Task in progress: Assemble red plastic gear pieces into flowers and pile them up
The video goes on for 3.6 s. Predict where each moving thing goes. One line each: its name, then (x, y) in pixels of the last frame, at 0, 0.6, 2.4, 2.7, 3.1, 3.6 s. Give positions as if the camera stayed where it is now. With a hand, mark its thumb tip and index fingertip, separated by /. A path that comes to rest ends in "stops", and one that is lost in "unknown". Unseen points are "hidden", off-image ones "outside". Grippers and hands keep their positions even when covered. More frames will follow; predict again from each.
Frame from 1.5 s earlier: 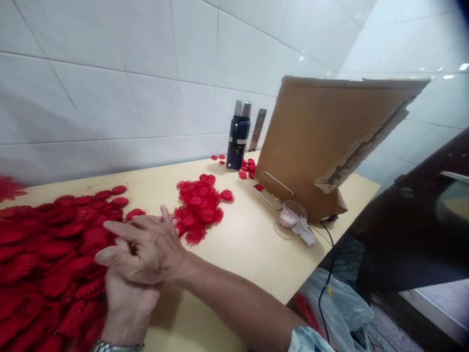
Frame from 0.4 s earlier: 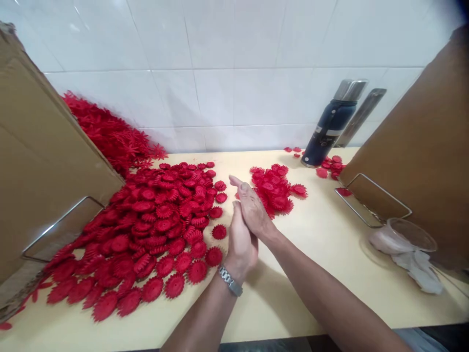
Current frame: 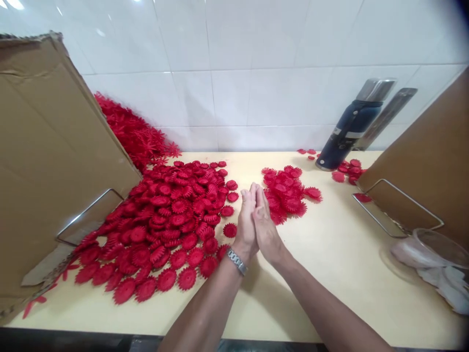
left hand: (243, 192)/(263, 183) (242, 198)/(261, 189) (243, 204)/(261, 192) (229, 199)/(242, 183) (227, 197)/(250, 188) (239, 204)/(254, 205)
right hand: (257, 204)/(259, 184) (257, 205)/(257, 188) (264, 184)/(247, 190) (253, 184)/(244, 177) (236, 195)/(230, 182) (260, 175)/(244, 186)

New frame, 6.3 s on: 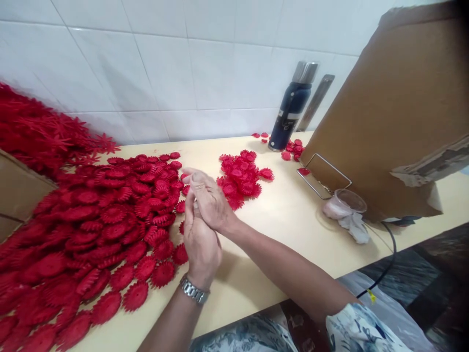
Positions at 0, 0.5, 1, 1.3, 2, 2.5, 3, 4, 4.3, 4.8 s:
left hand: (196, 198)/(197, 187) (194, 196)/(195, 194) (191, 194)/(198, 191) (189, 202)/(202, 188) (177, 198)/(193, 181) (179, 195)/(199, 178) (179, 194)/(196, 179) (174, 195)/(199, 186) (194, 198)/(206, 194) unknown
right hand: (197, 175)/(179, 170) (198, 180)/(187, 168) (194, 188)/(185, 181) (196, 187)/(194, 179) (196, 198)/(192, 184) (200, 195)/(198, 180) (198, 189)/(194, 175) (189, 194)/(180, 183) (209, 179)/(196, 179) (211, 220)/(204, 213)

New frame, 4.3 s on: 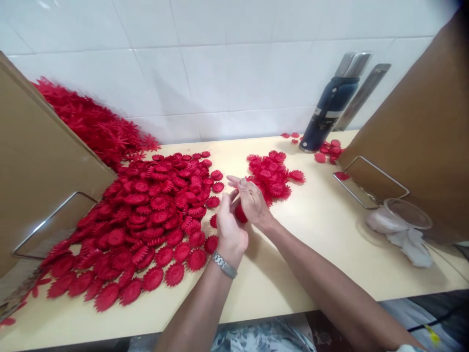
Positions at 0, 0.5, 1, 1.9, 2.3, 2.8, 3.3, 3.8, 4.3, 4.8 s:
red layered plastic flower: (240, 213) (242, 212) (242, 213) (245, 228) (243, 226) (243, 222) (245, 221) (244, 227) (247, 218) (245, 227)
right hand: (244, 176)/(229, 175) (244, 215)/(237, 208) (266, 212)/(262, 199) (246, 219)/(248, 227) (265, 185)/(259, 176) (238, 223)/(243, 226) (243, 221)/(247, 224) (262, 194)/(257, 201) (240, 223)/(246, 222) (266, 191)/(258, 196)

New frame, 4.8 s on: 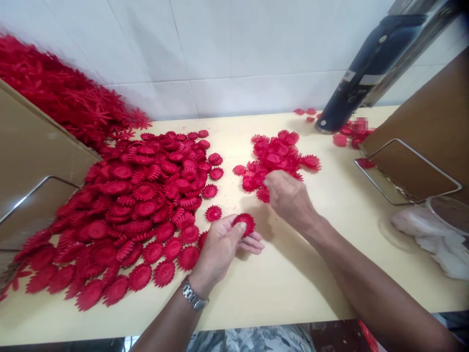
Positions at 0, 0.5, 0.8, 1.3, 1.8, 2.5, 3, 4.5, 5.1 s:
left hand: (252, 219)/(254, 227) (246, 215)/(254, 219) (252, 218)/(255, 218) (247, 215)/(251, 218) (251, 218)/(253, 214) (252, 216)/(253, 223) (247, 217)/(250, 215) (243, 219)/(247, 225) (247, 215)/(249, 222)
right hand: (272, 181)/(262, 187) (237, 221)/(245, 220) (243, 209)/(245, 218) (241, 218)/(242, 219) (280, 172)/(275, 168) (246, 203)/(247, 218) (248, 206)/(241, 188) (284, 167)/(280, 155) (247, 203)/(243, 212)

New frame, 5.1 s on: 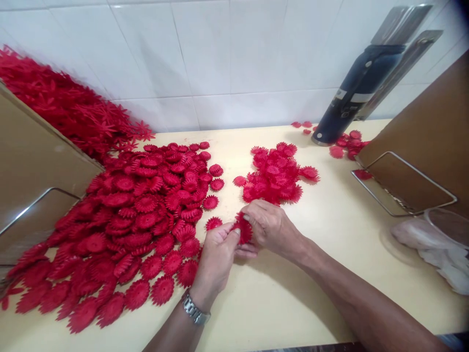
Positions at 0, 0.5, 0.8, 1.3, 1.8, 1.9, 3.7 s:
red layered plastic flower: (243, 230) (236, 230) (237, 231) (234, 230) (236, 234) (235, 233) (226, 222)
left hand: (248, 229)/(251, 235) (241, 227)/(245, 226) (243, 227)/(244, 228) (243, 225)/(244, 227) (246, 226)/(246, 222) (243, 226)/(243, 220) (225, 219)/(227, 225)
right hand: (248, 215)/(244, 225) (242, 220)/(242, 220) (243, 223)/(244, 231) (237, 238)/(243, 236) (263, 199)/(266, 206) (256, 207)/(262, 214) (283, 178)/(284, 183)

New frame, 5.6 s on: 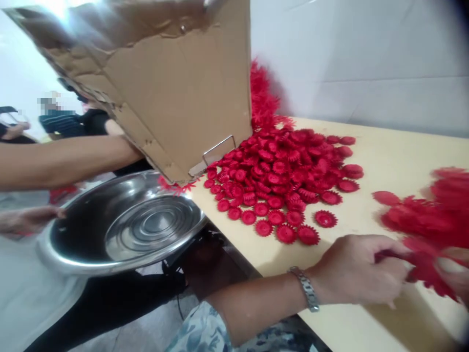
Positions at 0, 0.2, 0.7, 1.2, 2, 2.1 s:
red layered plastic flower: (384, 257) (379, 253) (367, 245) (376, 251) (375, 250) (365, 244)
red plastic gear piece: (429, 266) (422, 267) (419, 263) (434, 271) (431, 256) (431, 258)
left hand: (410, 267)/(418, 263) (437, 266)/(426, 261) (405, 253)/(392, 254) (429, 270)/(410, 270) (397, 255)/(406, 242) (392, 248)/(393, 238)

